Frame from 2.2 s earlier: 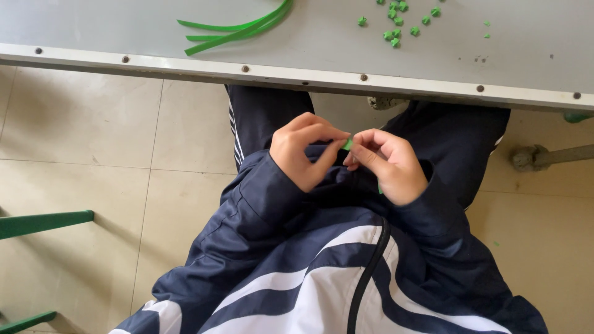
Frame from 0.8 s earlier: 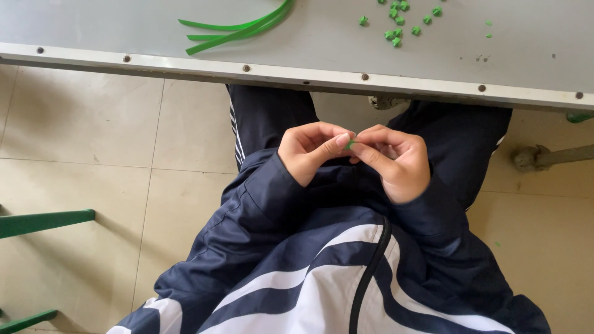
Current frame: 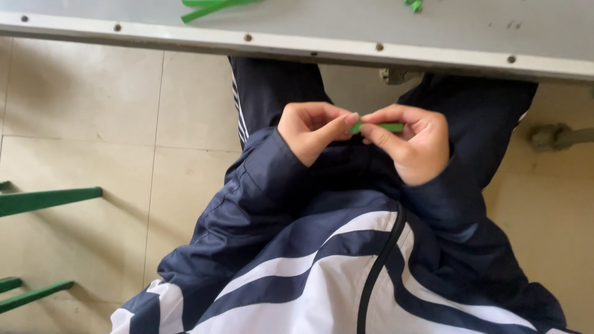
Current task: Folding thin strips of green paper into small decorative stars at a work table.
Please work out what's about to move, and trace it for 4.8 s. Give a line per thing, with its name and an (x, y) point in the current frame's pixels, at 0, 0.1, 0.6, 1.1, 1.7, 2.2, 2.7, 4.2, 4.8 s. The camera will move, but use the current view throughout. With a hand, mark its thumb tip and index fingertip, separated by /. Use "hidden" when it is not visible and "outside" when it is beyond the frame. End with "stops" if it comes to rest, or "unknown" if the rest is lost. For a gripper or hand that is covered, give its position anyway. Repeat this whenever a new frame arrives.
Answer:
folded green paper star: (356, 127) (356, 125) (359, 124) (363, 117) stops
left hand: (355, 118)/(354, 116) (357, 116)/(355, 115) (355, 114)/(361, 114) (361, 120)/(372, 111) (353, 113)/(362, 109) (354, 110)/(357, 103) (355, 116)/(358, 120) (361, 119)/(365, 111) (365, 121)/(363, 106)

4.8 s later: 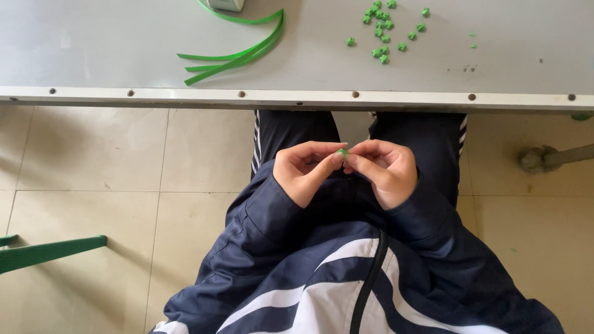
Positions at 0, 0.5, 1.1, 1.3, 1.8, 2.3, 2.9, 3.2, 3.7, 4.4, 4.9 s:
folded green paper star: (343, 153) (358, 162) (366, 168) (365, 167) (359, 167) (360, 176) (359, 178) (359, 178) (363, 176) (358, 177) (355, 173)
left hand: (345, 157)/(344, 143) (350, 163)/(357, 166) (361, 173)/(362, 155) (361, 169)/(360, 163) (355, 168)/(353, 158) (350, 174)/(355, 173) (353, 177)/(355, 174) (351, 175)/(356, 175) (349, 173)/(354, 170) (350, 174)/(355, 173) (348, 172)/(354, 165)
right hand: (348, 157)/(350, 152) (371, 172)/(361, 160) (368, 168)/(371, 163) (367, 167)/(375, 163) (387, 167)/(376, 161) (377, 174)/(367, 175) (374, 184)/(367, 174) (375, 184)/(367, 173) (377, 176)/(366, 172) (371, 183)/(366, 174) (377, 169)/(361, 168)

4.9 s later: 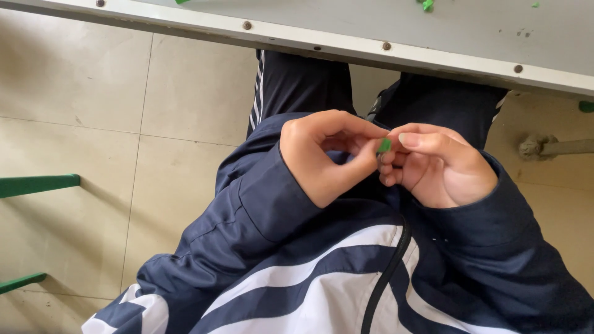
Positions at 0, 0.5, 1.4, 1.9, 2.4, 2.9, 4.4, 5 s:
folded green paper star: (384, 146) (386, 146) (384, 143) (388, 145) (380, 126) (384, 136) (386, 126) (387, 129)
left hand: (382, 145)/(390, 138) (381, 143)/(387, 140) (380, 140)/(386, 133) (380, 142)/(390, 134) (370, 129)/(379, 117) (377, 135)/(381, 123) (379, 130)/(379, 116) (381, 132)/(382, 118)
right hand: (407, 143)/(387, 140) (397, 146)/(390, 139) (390, 149)/(385, 138) (396, 150)/(388, 140) (391, 133)/(382, 122) (397, 142)/(388, 134) (403, 130)/(392, 131) (399, 133)/(392, 132)

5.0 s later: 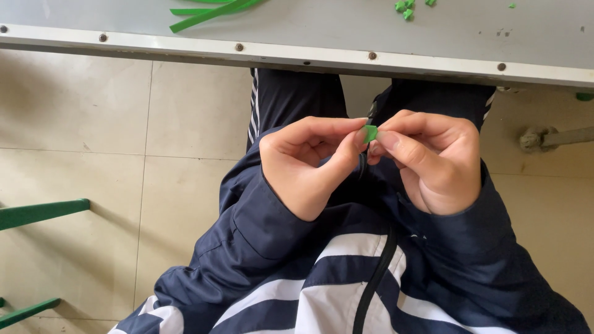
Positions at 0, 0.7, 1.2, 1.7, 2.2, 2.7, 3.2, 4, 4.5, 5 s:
folded green paper star: (370, 134) (374, 136) (347, 103) (368, 127) (373, 129) (378, 138) (379, 141) (343, 100) (348, 110) (372, 142)
left hand: (364, 137)/(364, 124) (366, 140)/(370, 126) (342, 118)/(339, 102) (359, 132)/(360, 117) (365, 135)/(365, 120) (368, 141)/(370, 125) (369, 144)/(373, 129) (339, 115)/(337, 100) (338, 115)/(340, 102) (365, 141)/(373, 128)
right hand: (383, 137)/(377, 137) (384, 137)/(381, 138) (352, 146)/(353, 108) (383, 129)/(370, 132) (384, 133)/(377, 135) (390, 141)/(382, 139) (390, 142)/(384, 144) (355, 144)/(349, 102) (373, 133)/(370, 114) (376, 138)/(370, 128)

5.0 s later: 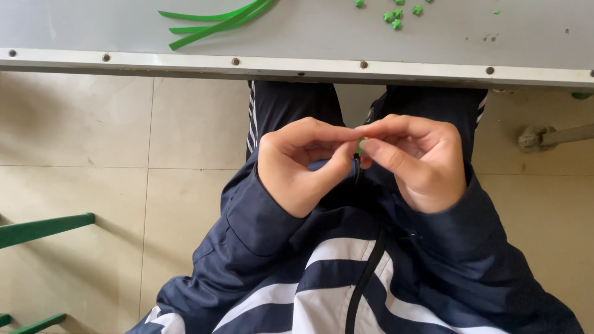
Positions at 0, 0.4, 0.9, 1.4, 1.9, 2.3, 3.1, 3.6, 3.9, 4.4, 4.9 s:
folded green paper star: (361, 147) (354, 150) (352, 154) (358, 159) (354, 170) (356, 167) (372, 156) (371, 163) (369, 166) (369, 170) (369, 171)
left hand: (353, 146)/(360, 134) (364, 156)/(362, 134) (351, 159)/(362, 140) (357, 168)/(358, 132) (353, 175)/(355, 137) (354, 170)/(353, 137) (361, 159)/(364, 152) (361, 165)/(362, 160) (361, 166)/(362, 164) (361, 169)/(359, 169) (361, 170)/(359, 172)
right hand: (365, 143)/(359, 134) (363, 149)/(362, 140) (360, 152)/(365, 142) (362, 166)/(364, 152) (354, 180)/(358, 167) (354, 175)/(357, 161) (367, 168)/(375, 148) (366, 175)/(373, 156) (365, 178)/(372, 159) (364, 180)/(372, 165) (364, 182)/(372, 168)

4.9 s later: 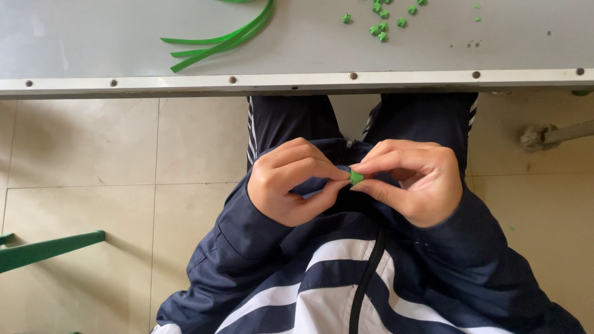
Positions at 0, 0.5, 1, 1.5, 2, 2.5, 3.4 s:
folded green paper star: (355, 177) (356, 174) (355, 177) (354, 181) (360, 186) (357, 190) (354, 192)
left hand: (346, 176)/(345, 178) (346, 174)/(345, 174) (343, 176)/(341, 180) (344, 178)/(343, 182) (346, 183)/(345, 183) (349, 189)/(345, 189) (344, 188)/(341, 192)
right hand: (352, 188)/(359, 174) (351, 185)/(358, 171) (351, 188)/(358, 175) (349, 191)/(357, 178) (352, 202)/(362, 179) (349, 205)/(359, 185) (349, 205)/(355, 187)

